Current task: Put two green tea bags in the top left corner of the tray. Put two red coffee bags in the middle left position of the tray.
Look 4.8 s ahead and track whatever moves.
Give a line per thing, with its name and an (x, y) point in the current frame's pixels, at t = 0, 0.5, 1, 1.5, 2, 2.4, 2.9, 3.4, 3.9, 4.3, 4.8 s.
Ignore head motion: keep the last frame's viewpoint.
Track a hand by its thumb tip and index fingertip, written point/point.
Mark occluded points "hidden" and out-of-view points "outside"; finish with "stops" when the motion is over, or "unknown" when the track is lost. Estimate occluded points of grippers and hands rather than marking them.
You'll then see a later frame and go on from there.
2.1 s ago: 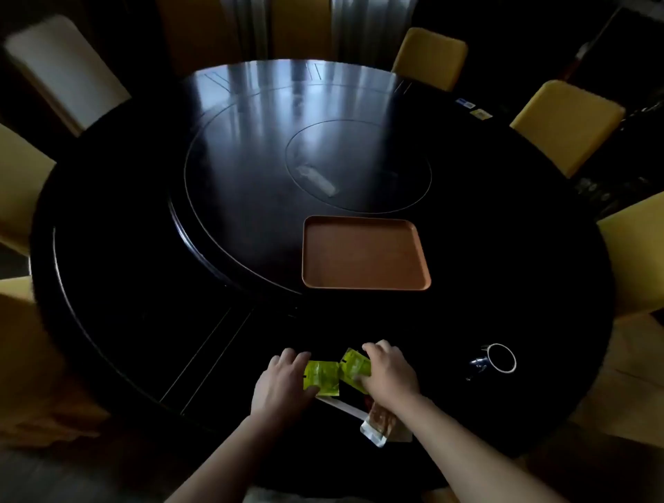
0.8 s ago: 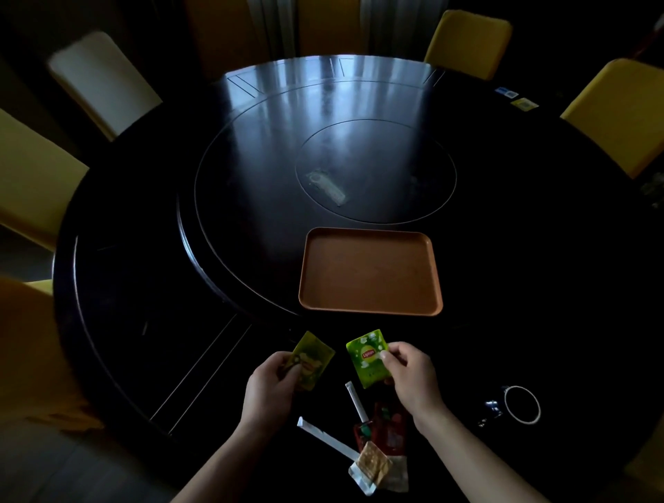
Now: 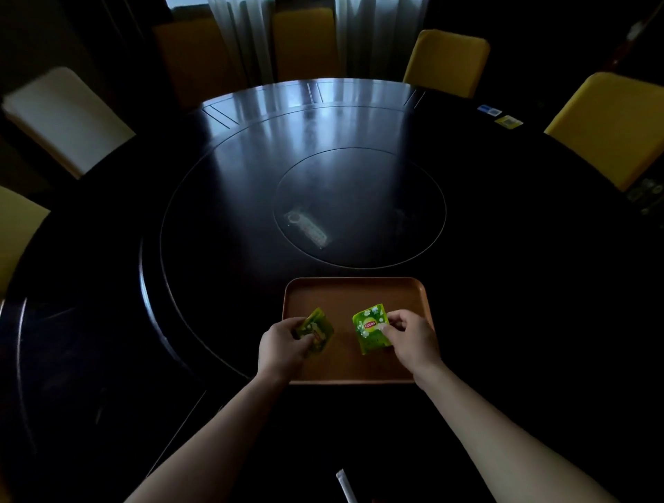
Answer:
green tea bag: (314, 331) (322, 325) (319, 313) (316, 301) (309, 298) stops
green tea bag: (371, 328) (367, 324) (363, 319) (353, 309) (340, 297) stops
left hand: (311, 336)/(305, 318) (330, 357)/(334, 326) (321, 346)/(326, 328) (321, 331)/(319, 316) (316, 324)/(313, 315) (314, 328)/(312, 315) (317, 323)/(314, 313) (302, 383)/(304, 359) outside outside outside
right hand: (380, 324)/(384, 318) (370, 339)/(379, 321) (370, 337)/(374, 319) (356, 324)/(361, 307) (341, 310)/(347, 296) (339, 311)/(341, 294) (340, 308)/(343, 293) (375, 372)/(377, 366) outside/(383, 472) outside/(391, 495) (420, 498)/(434, 501)

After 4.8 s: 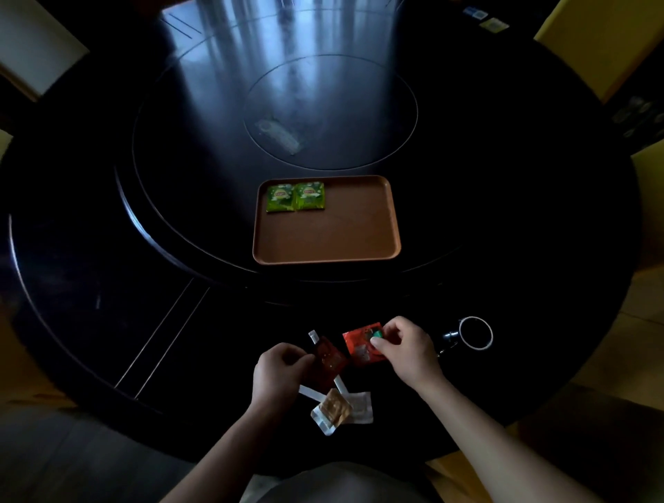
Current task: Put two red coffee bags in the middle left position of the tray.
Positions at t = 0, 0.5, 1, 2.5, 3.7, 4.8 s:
red coffee bag: (326, 362) (289, 273) (289, 233) (287, 234) (291, 235) (284, 227)
red coffee bag: (364, 343) (346, 293) (345, 228) (338, 225) (335, 226) (312, 222)
left hand: (310, 355)/(306, 356) (279, 276)/(272, 280) (280, 258)/(284, 253) (289, 252)/(290, 240) (294, 251)/(294, 232) (282, 249)/(285, 231)
right hand: (373, 338)/(384, 338) (357, 285)/(363, 287) (355, 223)/(361, 218) (356, 231)/(352, 223) (346, 239)/(349, 229) (314, 233)/(322, 220)

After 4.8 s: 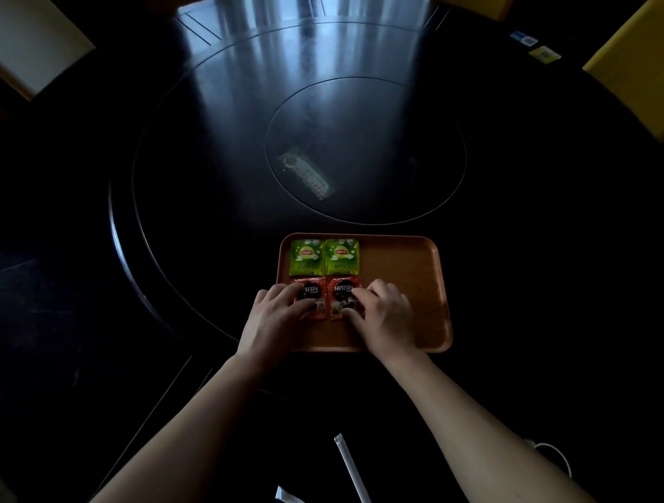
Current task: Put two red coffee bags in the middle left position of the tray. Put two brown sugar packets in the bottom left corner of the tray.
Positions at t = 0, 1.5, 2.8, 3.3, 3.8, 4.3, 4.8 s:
brown sugar packet: hidden outside (318, 472) (310, 339) stops
brown sugar packet: hidden outside (407, 490) (383, 355) (409, 314) (394, 326) (382, 325)
left hand: (305, 327)/(311, 303) (308, 447)/(311, 434) (305, 459)/(302, 453) (299, 338)/(299, 342) (315, 369)/(318, 344) (316, 374)/(315, 344) (318, 376)/(314, 344)
right hand: (346, 310)/(356, 292) (405, 397)/(403, 383) (407, 468)/(412, 466) (390, 349)/(393, 351) (397, 328)/(405, 325) (403, 330)/(398, 304) (382, 339)/(387, 323)

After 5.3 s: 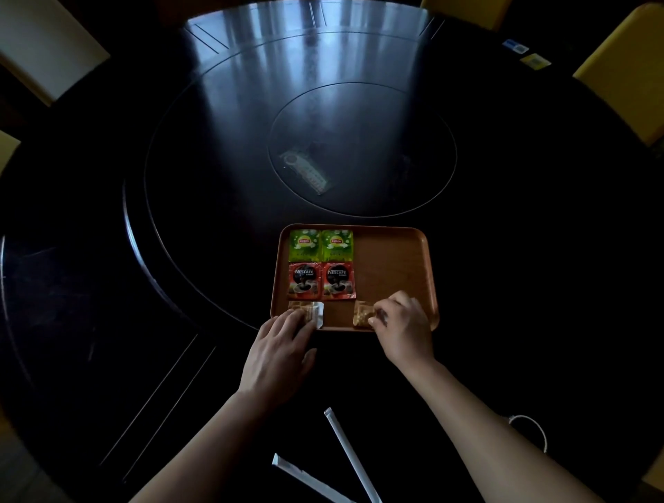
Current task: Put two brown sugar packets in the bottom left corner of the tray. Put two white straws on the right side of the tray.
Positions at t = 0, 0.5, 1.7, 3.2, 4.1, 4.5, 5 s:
brown sugar packet: (367, 314) (354, 315) (340, 314) stops
white wrapped straw: (313, 481) (313, 481) (313, 481) (313, 481) (324, 468) (309, 455) (307, 426)
white wrapped straw: (353, 457) (353, 457) (353, 457) (353, 457) (356, 449) (361, 457) (365, 436)
left hand: (313, 350)/(310, 322) (312, 348)/(311, 322) (312, 331)/(312, 320) (293, 502)/(294, 477) (280, 495)/(279, 495) (280, 485)/(275, 492) (307, 468)/(309, 475)
right hand: (371, 322)/(377, 313) (357, 317)/(367, 314) (341, 313)/(354, 307) (363, 457)/(368, 456) (364, 469)/(370, 465) (373, 487)/(376, 490) (371, 470)/(376, 450)

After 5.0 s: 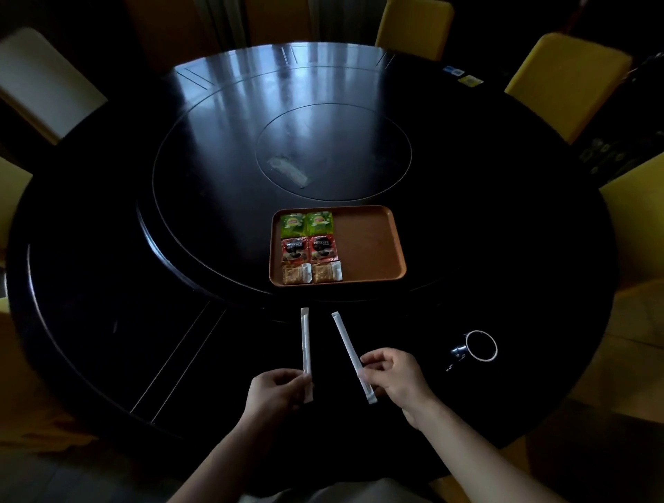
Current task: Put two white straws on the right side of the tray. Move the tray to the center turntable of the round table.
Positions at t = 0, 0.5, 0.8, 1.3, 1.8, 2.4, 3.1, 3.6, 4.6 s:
white wrapped straw: (306, 354) (328, 311) (353, 272) (358, 242) (359, 238) (355, 247) stops
white wrapped straw: (354, 357) (371, 325) (383, 290) (390, 244) (384, 243) (381, 243) stops
left hand: (309, 377)/(311, 382) (334, 321)/(335, 326) (356, 282)/(354, 283) (363, 249)/(360, 246) (366, 257)/(368, 246) (362, 261)/(362, 236) (361, 256)/(361, 232) (290, 247)/(284, 244) (276, 252)/(275, 253)
right hand: (360, 374)/(363, 361) (377, 335)/(379, 330) (387, 298)/(389, 293) (390, 250)/(395, 246) (386, 249)/(390, 246) (382, 248)/(380, 242) (380, 245)/(378, 239) (403, 247)/(408, 242) (398, 245)/(404, 243)

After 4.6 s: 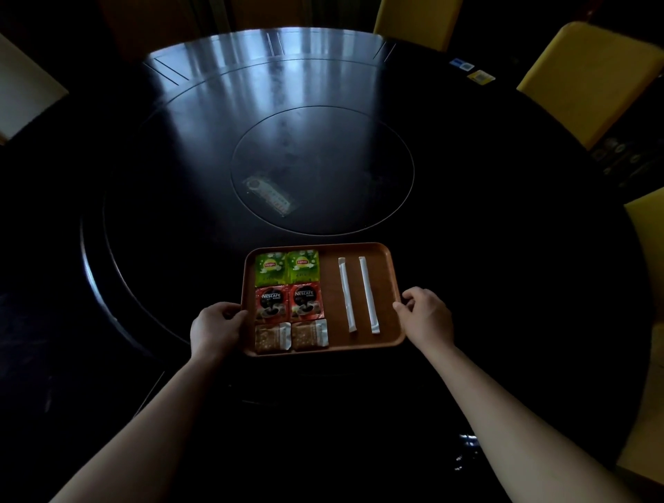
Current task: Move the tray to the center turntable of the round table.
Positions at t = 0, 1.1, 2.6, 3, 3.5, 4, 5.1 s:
left hand: (246, 311)/(246, 309) (245, 256)/(247, 256) (279, 241)/(256, 202) (277, 227)/(263, 203) (281, 207)/(268, 198) (281, 189)/(267, 182) (283, 186)/(265, 162)
right hand: (397, 299)/(405, 295) (394, 256)/(395, 260) (358, 235)/(382, 219) (357, 227)/(379, 212) (356, 203)/(376, 191) (354, 184)/(373, 172) (354, 178)/(383, 158)

